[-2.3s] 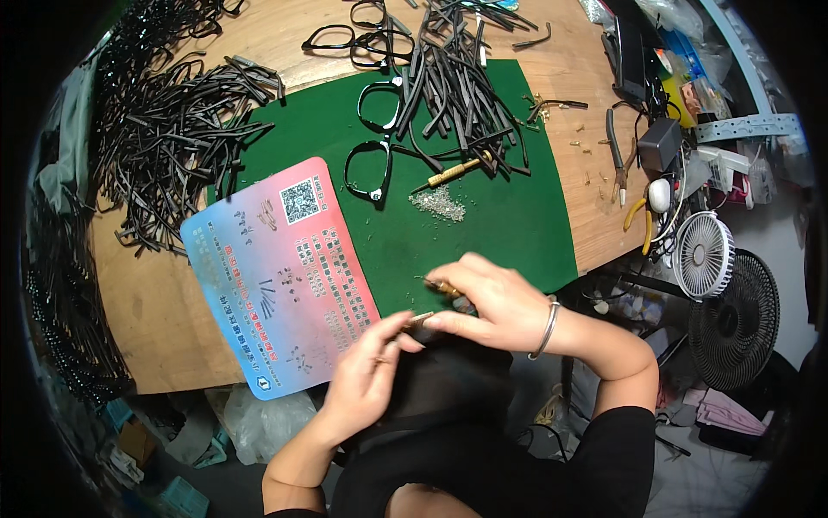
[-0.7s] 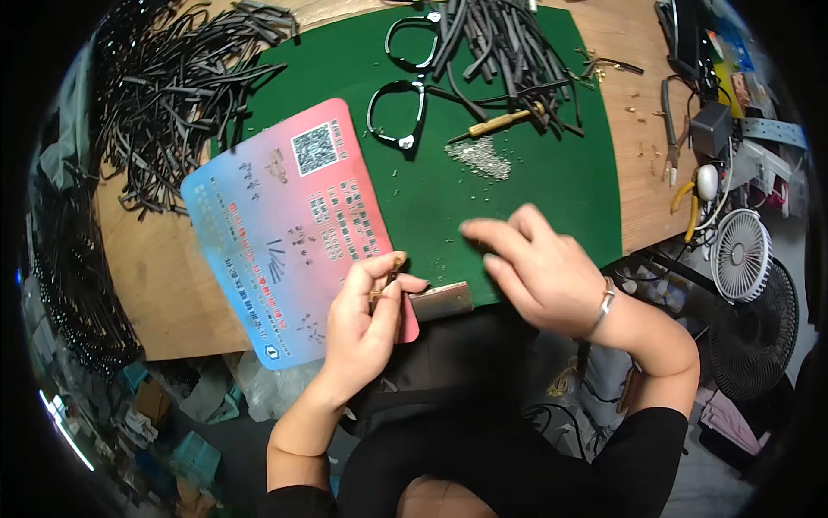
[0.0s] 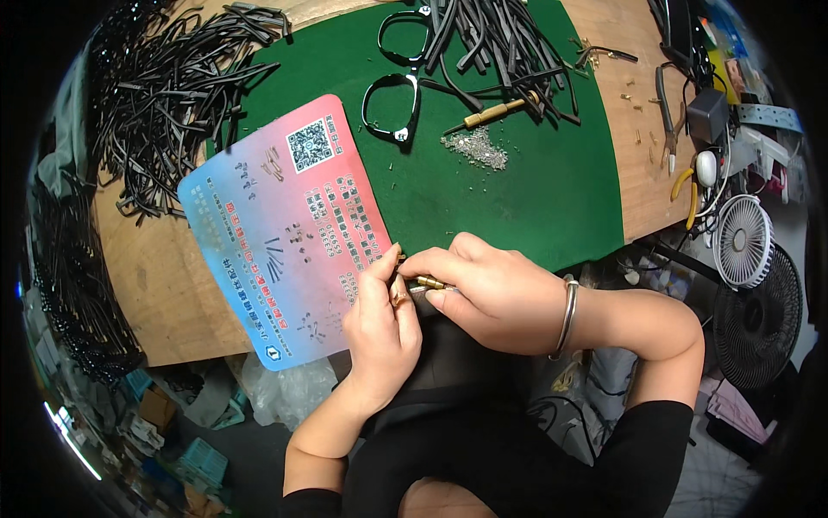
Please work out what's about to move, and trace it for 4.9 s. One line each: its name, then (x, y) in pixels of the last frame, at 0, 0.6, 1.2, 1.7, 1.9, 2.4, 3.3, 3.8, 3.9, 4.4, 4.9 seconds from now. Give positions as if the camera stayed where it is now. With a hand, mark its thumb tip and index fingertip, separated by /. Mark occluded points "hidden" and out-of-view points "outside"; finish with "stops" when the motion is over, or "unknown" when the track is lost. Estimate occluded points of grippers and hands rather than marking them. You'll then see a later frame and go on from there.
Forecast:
green electric screwdriver with brass tip: (442, 286) (463, 305) (489, 245) (401, 86) (436, 75) (459, 318) (461, 266) (529, 248) (530, 251) (524, 251) (514, 250)
black eyeglass frame front: (405, 74) (405, 74) (405, 74) (404, 61) (411, 77) (415, 312) (416, 320) (401, 336) stops
black eyeglass temple arm: (397, 268) (396, 273) (374, 252) (370, 386) (349, 338) (240, 245) (286, 273) (346, 318) (345, 321) (348, 322) (336, 310)
black eyeglass temple arm: (399, 302) (397, 300) (366, 288) (388, 350) (376, 299) (336, 323) (400, 317) (422, 334) (422, 338) (427, 337) (419, 332)
left hand: (395, 285)/(390, 246) (393, 285)/(393, 244) (379, 267)/(370, 228) (357, 302)/(370, 236) (369, 320)/(355, 250) (308, 261)/(309, 260) (357, 254)/(359, 248) (370, 273)/(389, 253) (369, 275)/(389, 255) (369, 282)/(392, 255) (376, 276)/(387, 256)
right hand: (436, 302)/(412, 276) (429, 282)/(411, 270) (484, 265)/(477, 228) (416, 96)/(423, 79) (449, 93)/(450, 72) (454, 324)/(446, 303) (453, 287)/(446, 225) (516, 271)/(492, 231) (516, 272)/(491, 233) (511, 267)/(485, 229) (505, 270)/(469, 234)

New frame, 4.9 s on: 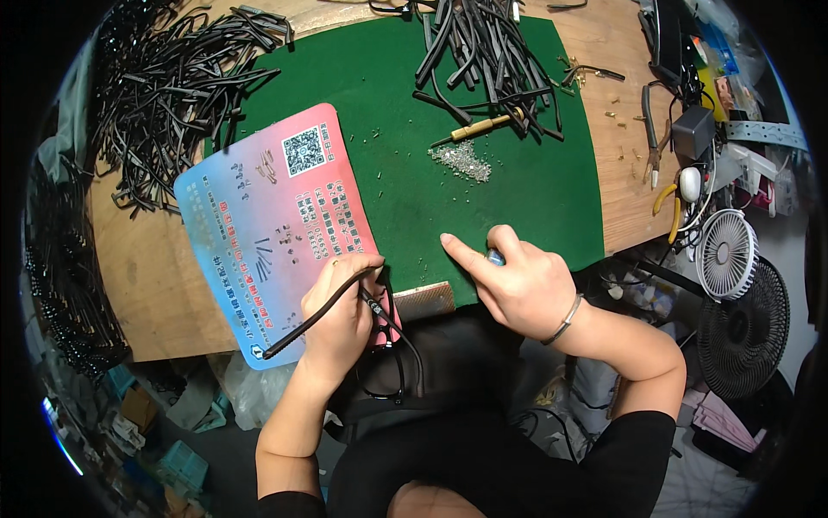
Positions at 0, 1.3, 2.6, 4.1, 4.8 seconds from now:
green electric screwdriver with brass tip: (497, 259) (441, 258) (497, 252) (474, 263) (447, 298)
black eyeglass frame front: (382, 341) (378, 341) (364, 260) (338, 249) (353, 250)
black eyeglass temple arm: (322, 311) (311, 264) (271, 198) (228, 176) (243, 181)
black eyeglass temple arm: (402, 335) (401, 330) (300, 364) (349, 402) (358, 397)
left hand: (362, 280)/(374, 260) (371, 265)/(372, 255) (321, 267)/(314, 217) (390, 322)/(389, 321) (387, 320)/(383, 318)
right hand: (488, 279)/(453, 242) (435, 278)/(413, 257) (476, 286)/(456, 248) (464, 287)/(434, 257) (447, 319)/(403, 310)

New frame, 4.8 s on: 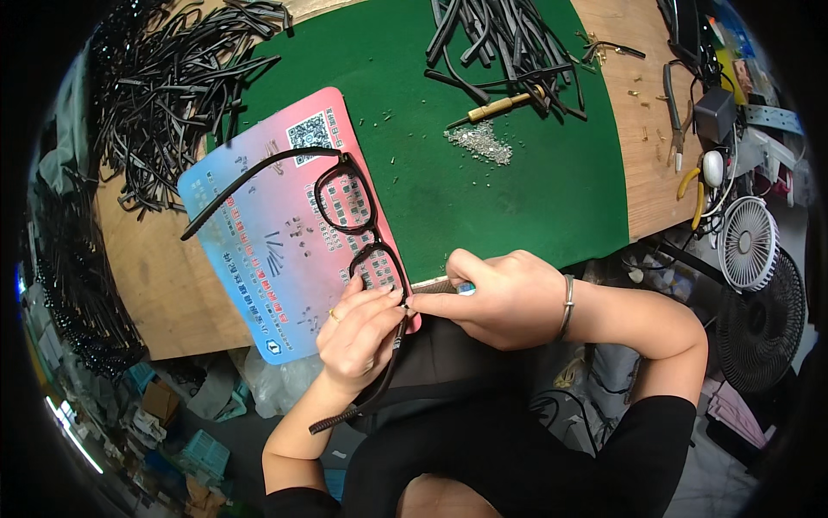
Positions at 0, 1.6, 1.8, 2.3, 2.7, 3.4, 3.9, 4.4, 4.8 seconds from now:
pink and blue printed mat: (296, 223) (301, 227) (304, 228) (250, 240) (224, 276) (236, 301) (280, 284) (277, 283) (289, 280)
green electric screwdriver with brass tip: (466, 287) (479, 259) (519, 223) (575, 199) stops
black eyeglass frame front: (367, 237) (201, 334) (211, 332) stops
black eyeglass temple arm: (248, 174) (154, 295) stops
black eyeglass temple arm: (375, 391) hidden hidden hidden hidden hidden hidden hidden (204, 258)
left hand: (404, 311)/(399, 309) (229, 314)/(219, 301) (350, 343)/(333, 294) (271, 384)/(258, 335) (252, 416)/(229, 347) (277, 400)/(285, 382) (327, 356)/(335, 358) (327, 360)/(322, 356) (363, 353)/(350, 353)
right hand: (467, 309)/(420, 301) (483, 274)/(473, 249) (509, 241)/(503, 209) (403, 338)/(366, 265) (342, 326)/(302, 241) (340, 307)/(334, 214) (364, 271)/(378, 173) (262, 213)/(267, 121) (321, 170)/(285, 96)

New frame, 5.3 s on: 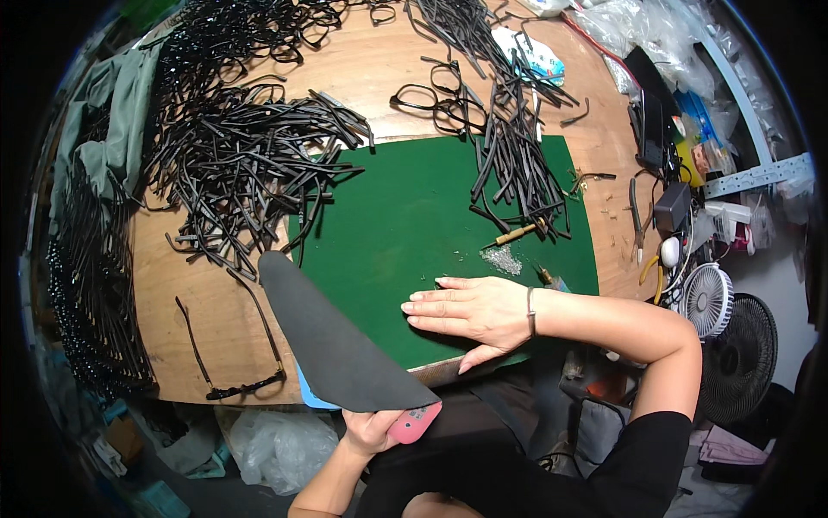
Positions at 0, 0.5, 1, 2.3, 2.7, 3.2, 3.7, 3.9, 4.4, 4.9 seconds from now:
pink and blue printed mat: (334, 347) (336, 335) (342, 327) (377, 313) (385, 313) stops
green electric screwdriver with brass tip: (555, 284) (555, 284) (555, 284) (574, 315) (523, 333) (558, 325) (610, 208) (604, 203) (573, 330) (545, 353)
black eyeglass temple arm: hidden hidden hidden hidden hidden hidden (203, 167) (260, 215) (473, 376) (478, 384)
left hand: (411, 404)/(411, 396) (402, 399)/(417, 380) (395, 399)/(402, 383) (431, 394)/(448, 366) (374, 346)/(368, 318) (257, 152)/(241, 159) (213, 153)/(208, 155) (264, 222)/(251, 198) (474, 382)/(479, 362) (482, 387)/(487, 366)
right hand: (461, 370)/(411, 313) (461, 363)/(436, 297) (477, 377)/(442, 328) (526, 321)/(524, 291) (497, 329)/(496, 301) (494, 325)/(496, 303) (570, 204)/(570, 200) (567, 199)/(570, 200) (507, 353)/(507, 347) (490, 366)/(491, 361)

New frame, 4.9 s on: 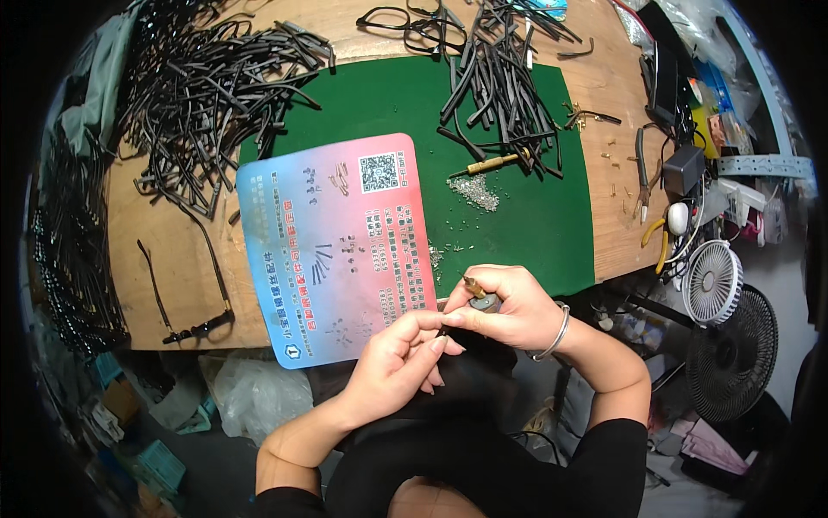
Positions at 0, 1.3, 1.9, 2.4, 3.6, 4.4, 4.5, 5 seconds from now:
green electric screwdriver with brass tip: (484, 302) (481, 289) (512, 252) (502, 252) (462, 301) (459, 328) (460, 327) (484, 287)
black eyeglass temple arm: (439, 337) (407, 322) (415, 302) (409, 308) (397, 304) (393, 303) (393, 301) (422, 291)
left hand: (441, 341)/(451, 317) (402, 332)/(413, 304) (412, 308)/(424, 283) (406, 317)/(415, 290) (404, 299)/(404, 278) (399, 297)/(402, 274) (399, 296)/(400, 272) (431, 287)/(436, 276)
right hand: (450, 316)/(454, 311) (467, 298)/(482, 282) (488, 268)/(481, 238) (484, 264)/(472, 233) (443, 320)/(425, 298) (423, 297)/(408, 298) (421, 299)/(410, 297) (470, 300)/(468, 264)

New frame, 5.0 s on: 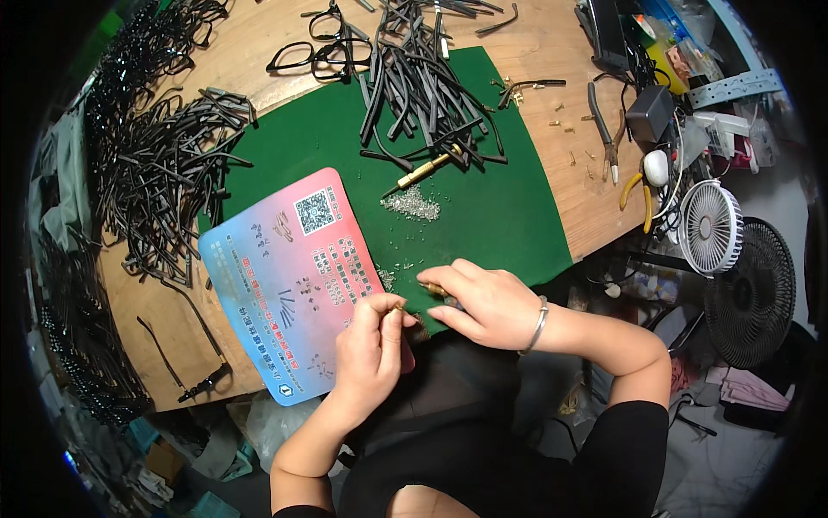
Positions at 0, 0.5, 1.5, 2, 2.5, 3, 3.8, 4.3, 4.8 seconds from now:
green electric screwdriver with brass tip: (450, 298) (490, 271) (457, 300) (445, 308) (443, 301) (437, 318) (468, 363) (474, 361) (439, 342)
black eyeglass temple arm: (384, 317) (389, 332) (398, 362) (385, 362) (381, 358) (384, 374) (342, 328) (353, 318) (354, 315)
black eyeglass temple arm: hidden hidden (419, 343) (403, 340) (404, 338) (404, 355) (354, 310) (362, 301) (363, 299)
left hand: (393, 311)/(395, 300) (454, 110)/(444, 101) (418, 350)/(421, 333) (403, 346)/(411, 322) (403, 344)/(414, 332) (406, 361)/(418, 331) (354, 318)/(352, 294) (361, 313)/(360, 287) (361, 310)/(361, 286)
right hand: (438, 314)/(430, 279) (468, 282)/(463, 266) (424, 316)/(421, 306) (409, 319)/(406, 308) (405, 324)/(404, 317) (404, 345)/(412, 332) (444, 374)/(460, 366) (453, 382)/(439, 351) (441, 350)/(395, 331)

